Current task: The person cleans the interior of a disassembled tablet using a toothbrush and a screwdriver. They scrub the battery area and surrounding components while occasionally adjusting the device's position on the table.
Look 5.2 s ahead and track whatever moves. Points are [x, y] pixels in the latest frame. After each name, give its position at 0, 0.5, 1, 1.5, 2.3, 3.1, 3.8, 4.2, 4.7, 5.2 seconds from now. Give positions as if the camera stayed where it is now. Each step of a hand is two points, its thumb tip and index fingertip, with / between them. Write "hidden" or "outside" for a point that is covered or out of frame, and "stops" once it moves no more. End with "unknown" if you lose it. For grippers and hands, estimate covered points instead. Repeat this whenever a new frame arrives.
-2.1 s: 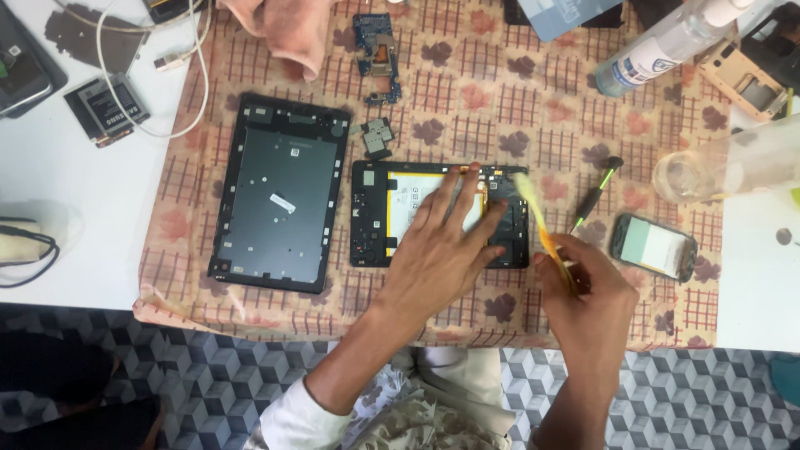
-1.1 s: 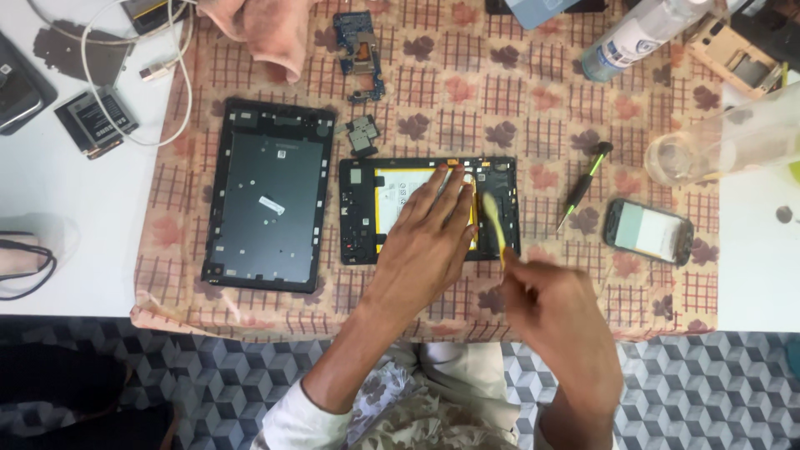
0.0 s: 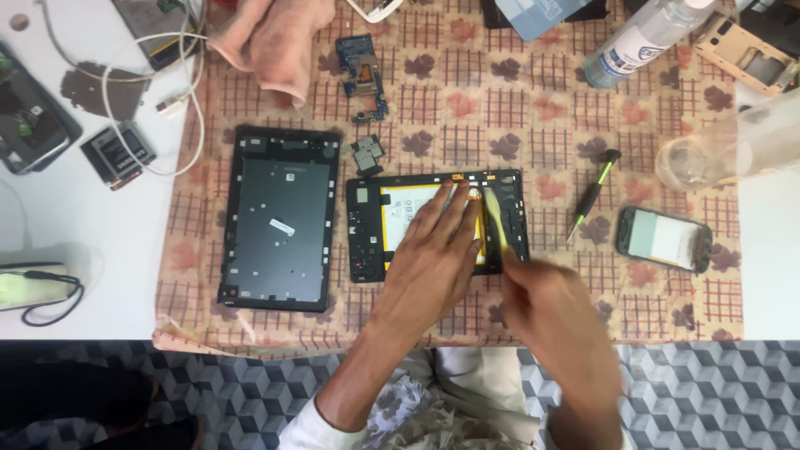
yellow and orange toothbrush: [504, 244] [504, 249] [503, 261] [514, 293] [601, 277] [585, 264] [580, 268] [577, 266] stops
left hand: [475, 246]/[470, 203] [471, 244]/[469, 204] [455, 252]/[468, 204] [461, 247]/[469, 205] [400, 288]/[403, 268] [467, 323]/[464, 282] [422, 339]/[392, 290] [415, 333]/[391, 288] [417, 328]/[399, 290] [398, 305]/[391, 280]
right hand: [505, 273]/[500, 248] [512, 284]/[506, 262] [509, 292]/[502, 267] [526, 322]/[521, 290] [604, 296]/[596, 274] [584, 281]/[575, 277] [573, 287]/[571, 282] [572, 289]/[568, 282] stops

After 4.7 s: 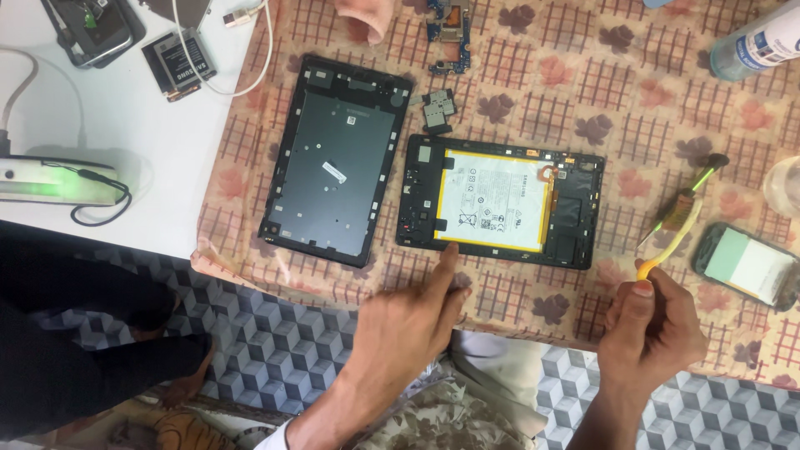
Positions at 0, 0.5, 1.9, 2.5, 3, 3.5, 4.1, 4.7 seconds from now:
yellow and orange toothbrush: [655, 261] [658, 258] [643, 257] [645, 257] [646, 258] [587, 286] [551, 294] [559, 293]
opened tablet with white battery: [499, 202] [504, 201] [500, 195] [496, 194] [500, 196] [519, 196] [503, 200] [502, 202]
left hand: [461, 291]/[449, 249] [449, 265]/[446, 237] [532, 235]/[536, 227] [522, 252]/[524, 243] [506, 192]/[479, 197] [523, 234]/[503, 140] [530, 242]/[539, 177] [535, 247]/[544, 182]
right hand: [643, 282]/[636, 273] [648, 281]/[641, 270] [640, 280]/[636, 265] [640, 280]/[636, 266] [643, 282]/[637, 267] [601, 320]/[603, 285] [538, 328]/[545, 296] [543, 332]/[550, 304]

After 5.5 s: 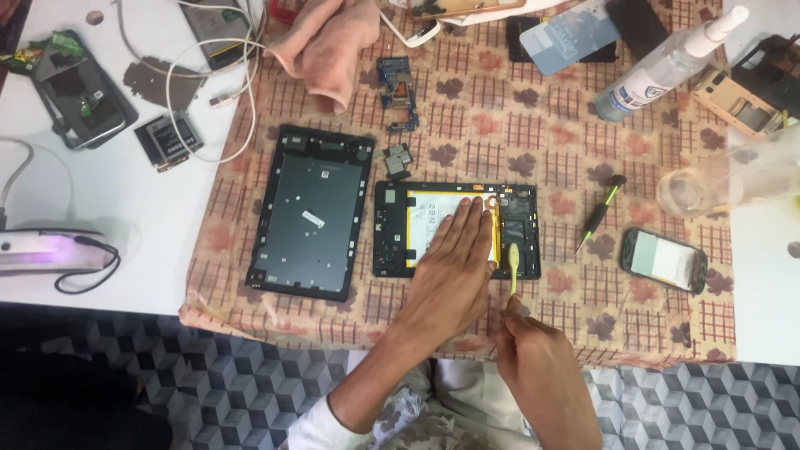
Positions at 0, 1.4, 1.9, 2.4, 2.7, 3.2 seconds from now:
yellow and orange toothbrush: [512, 291] [517, 282] [519, 288] [519, 282] [521, 286] [520, 274]
right hand: [501, 335]/[504, 325] [517, 320]/[515, 297] [521, 324]/[519, 298] [519, 317]/[518, 294] [518, 322]/[516, 295] [522, 318]/[520, 287]

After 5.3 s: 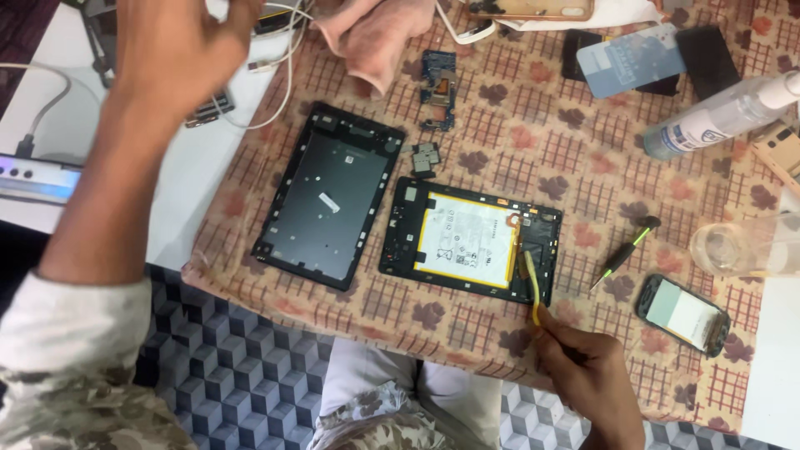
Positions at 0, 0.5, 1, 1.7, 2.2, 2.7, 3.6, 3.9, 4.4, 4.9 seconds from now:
yellow and orange toothbrush: [536, 304] [528, 314] [528, 322] [551, 336] [534, 273] [537, 288] [555, 238] [538, 246] [635, 235] [550, 177]
left hand: [245, 5]/outside [453, 325]/[477, 296] [502, 280]/[520, 238] [507, 277]/[519, 240] [508, 280]/[524, 238] [505, 277]/[524, 236] [515, 275]/[518, 231] [506, 273]/[519, 229] stops
right hand: [543, 337]/[538, 313] [526, 349]/[534, 321] [532, 358]/[527, 340] [548, 373]/[554, 337] [518, 303]/[529, 282] [536, 322]/[538, 288] [548, 271]/[544, 242] [545, 278]/[545, 242] [624, 267]/[622, 249] [544, 198]/[549, 193]

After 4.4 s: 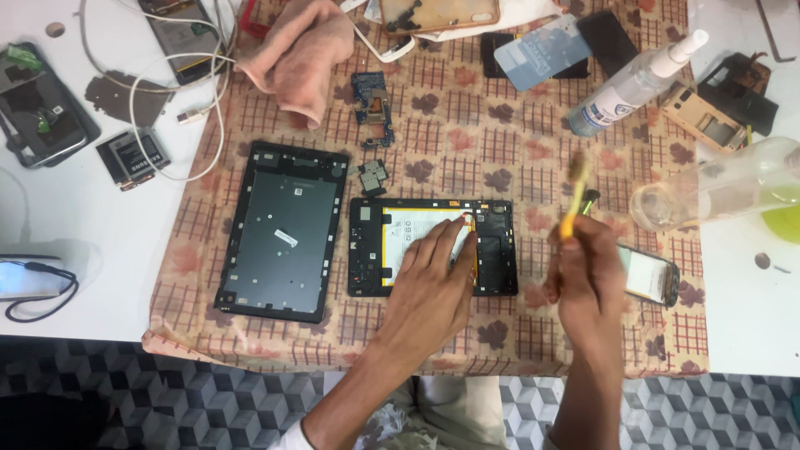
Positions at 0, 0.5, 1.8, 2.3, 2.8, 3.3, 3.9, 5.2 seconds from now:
yellow and orange toothbrush: [571, 215] [488, 175] [516, 207] [522, 207] [536, 220] [497, 257] [495, 277] [493, 315]
right hand: [568, 247]/[564, 230] [486, 195]/[490, 190] [534, 224]/[523, 207] [538, 222]/[533, 222] [547, 242]/[534, 219] [500, 289]/[492, 267] [495, 308]/[490, 288] [486, 357]/[487, 337]

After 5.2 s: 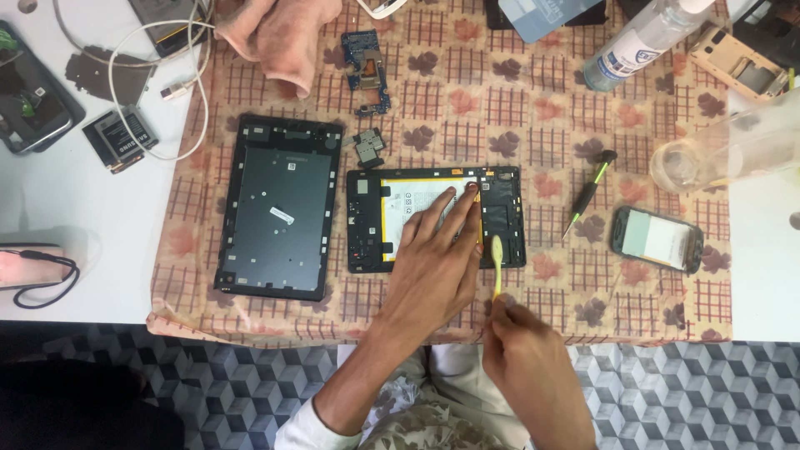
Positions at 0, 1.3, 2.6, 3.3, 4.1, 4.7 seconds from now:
yellow and orange toothbrush: [498, 288] [530, 264] [520, 272] [496, 275] [492, 291] [509, 282]
right hand: [490, 330]/[491, 310] [515, 270]/[524, 270] [516, 280]/[515, 268] [504, 281]/[504, 252] [506, 295]/[517, 267] [508, 328]/[504, 292]

